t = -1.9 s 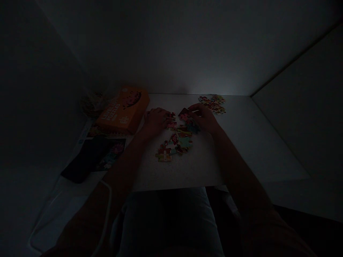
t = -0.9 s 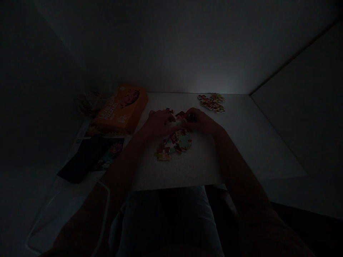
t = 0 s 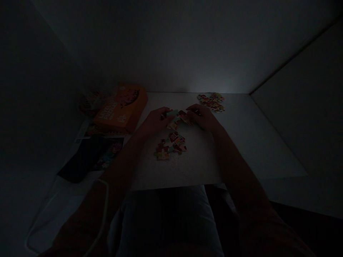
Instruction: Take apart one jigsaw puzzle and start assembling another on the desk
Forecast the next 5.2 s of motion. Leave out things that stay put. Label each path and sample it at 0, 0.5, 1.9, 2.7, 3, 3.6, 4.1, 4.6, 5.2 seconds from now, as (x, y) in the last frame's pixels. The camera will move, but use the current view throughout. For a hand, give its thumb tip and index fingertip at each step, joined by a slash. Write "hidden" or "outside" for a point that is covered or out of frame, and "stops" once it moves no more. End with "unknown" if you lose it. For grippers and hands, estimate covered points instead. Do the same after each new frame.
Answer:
mint green puzzle piece: (173, 114) (175, 110) (186, 101) (188, 100) (187, 101) (185, 104) (192, 105) (224, 130) (226, 131)
teal puzzle piece: (201, 128) (201, 128) (201, 128) (201, 128) (201, 128) (201, 128) (201, 128) (201, 128) (218, 138)
left hand: (174, 116)/(172, 115) (177, 115)/(171, 116) (173, 111)/(167, 115) (170, 109)/(165, 112) (170, 109)/(165, 111) (166, 112)/(160, 111) (181, 138)/(183, 121) (166, 140)/(170, 130) (163, 161)/(162, 141)
right hand: (187, 112)/(186, 111) (178, 116)/(181, 115) (189, 103)/(193, 106) (191, 102)/(195, 105) (191, 102)/(192, 103) (189, 104)/(189, 101) (196, 105)/(196, 103) (225, 134)/(222, 123) (197, 157)/(196, 140)

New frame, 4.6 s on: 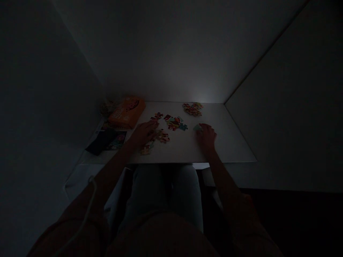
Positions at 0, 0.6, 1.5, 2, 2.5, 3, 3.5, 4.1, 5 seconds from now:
teal puzzle piece: (183, 127) (191, 133) (192, 133) (194, 133) (216, 128) (184, 131) (180, 134) hidden hidden
orange puzzle piece with dark spots: hidden (164, 139) (186, 144) (191, 140) stops
left hand: (156, 134)/(159, 128) (152, 147)/(152, 134) (145, 140)/(138, 129) (159, 141)/(137, 128) (154, 142)/(148, 131) (155, 151)/(151, 138) (156, 150)/(156, 140) (164, 150)/(165, 138) (162, 140)/(159, 130)
right hand: (197, 131)/(197, 124) (176, 145)/(177, 134) (187, 146)/(188, 138) (193, 135)/(197, 132) (214, 139)/(211, 141) (189, 134)/(187, 135) (184, 142)/(181, 137) (172, 134)/(171, 126) (181, 135)/(180, 131)

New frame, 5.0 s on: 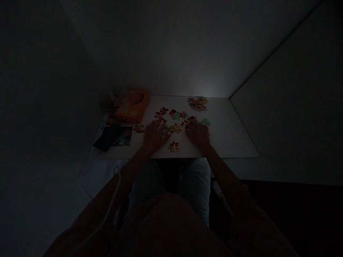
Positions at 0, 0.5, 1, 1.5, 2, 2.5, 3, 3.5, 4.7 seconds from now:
mint green puzzle piece: (206, 123) (206, 123) (206, 123) (206, 123) (206, 123) (206, 123) (206, 123) (206, 123) (195, 120)
orange puzzle piece with dark spots: (201, 136) (201, 136) (201, 136) (201, 136) (201, 136) hidden hidden hidden (187, 130)
left hand: (168, 135)/(165, 124) (169, 136)/(163, 124) (167, 126)/(162, 117) (165, 127)/(164, 120) (167, 136)/(159, 123) (161, 140)/(158, 128) (160, 138)/(161, 130) (169, 145)/(168, 135) (169, 120)/(165, 112)
right hand: (187, 130)/(186, 126) (177, 125)/(177, 118) (178, 124)/(178, 116) (175, 128)/(174, 120) (180, 125)/(178, 120) (202, 134)/(200, 128) (206, 132)/(204, 127) (202, 133)/(200, 130) (183, 134)/(187, 123)

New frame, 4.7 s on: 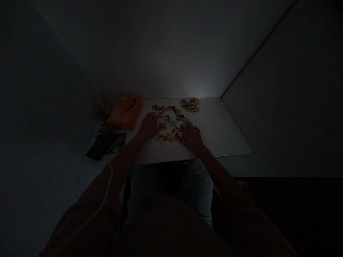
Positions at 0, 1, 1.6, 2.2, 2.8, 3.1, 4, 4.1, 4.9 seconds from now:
mint green puzzle piece: (188, 122) (180, 117) stops
orange puzzle piece with dark spots: (179, 133) hidden (174, 135) (180, 130) (185, 122) (179, 136) (179, 139) stops
yellow puzzle piece: (170, 137) (170, 137) (159, 128) (162, 130) (163, 134) (164, 134) (165, 136) (165, 137) (151, 144)
left hand: (162, 124)/(158, 116) (159, 134)/(154, 122) (163, 143)/(158, 129) (163, 144)/(161, 133) (162, 145)/(164, 138) (161, 145)/(162, 138) (161, 139)/(161, 132) (161, 140)/(161, 132) (148, 148)/(147, 141)
right hand: (177, 137)/(181, 125) (169, 130)/(169, 123) (172, 139)/(175, 132) (175, 135)/(181, 124) (187, 130)/(196, 109) (182, 130)/(180, 130) (180, 141)/(184, 137) stops

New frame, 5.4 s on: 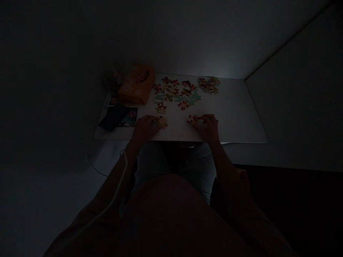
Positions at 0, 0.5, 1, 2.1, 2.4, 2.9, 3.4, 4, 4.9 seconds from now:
pink and dark brown puzzle piece: (186, 84) (186, 84) (186, 84) (186, 84) (186, 84) (186, 84) (184, 78) (178, 66) (234, 85)
orange puzzle piece with dark spots: (192, 119) (197, 117) (195, 116) (199, 120) (201, 118) stops
right hand: (193, 124)/(197, 119) (195, 125)/(205, 115) (195, 124)/(202, 111) (201, 123)/(201, 119) (203, 120)/(204, 118) (192, 106)/(192, 104) unknown

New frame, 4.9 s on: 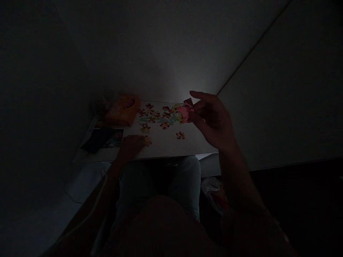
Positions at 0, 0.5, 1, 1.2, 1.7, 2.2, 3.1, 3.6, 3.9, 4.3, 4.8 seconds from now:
pink and dark brown puzzle piece: (185, 112) (172, 138) (169, 141) (169, 141) (169, 139) (169, 140) (162, 141) (154, 142) (154, 142) (156, 141) (153, 143)
yellow puzzle piece: (147, 141) (159, 133) (158, 130) stops
pink and dark red puzzle piece: (165, 111) (165, 111) (165, 111) (165, 111) (168, 104) (164, 106) (143, 143) (142, 143) (141, 143) (146, 141) (142, 140)
left hand: (144, 143)/(144, 138) (155, 136)/(156, 132) (150, 131)/(150, 126) (158, 116)/(157, 111) (166, 110)/(165, 108) (163, 108)/(162, 106) (146, 145)/(146, 136) (145, 146)/(148, 140) (145, 146)/(149, 142) (151, 143)/(153, 140) (148, 146)/(148, 140)
right hand: (187, 117)/(188, 99) (171, 138)/(176, 137) (170, 145)/(170, 138) (169, 143)/(169, 139) (168, 143)/(169, 139) (169, 143)/(170, 139) (165, 143)/(162, 140) (158, 144)/(156, 141) (158, 144)/(155, 141) (157, 144)/(155, 142) (166, 133)/(165, 129)

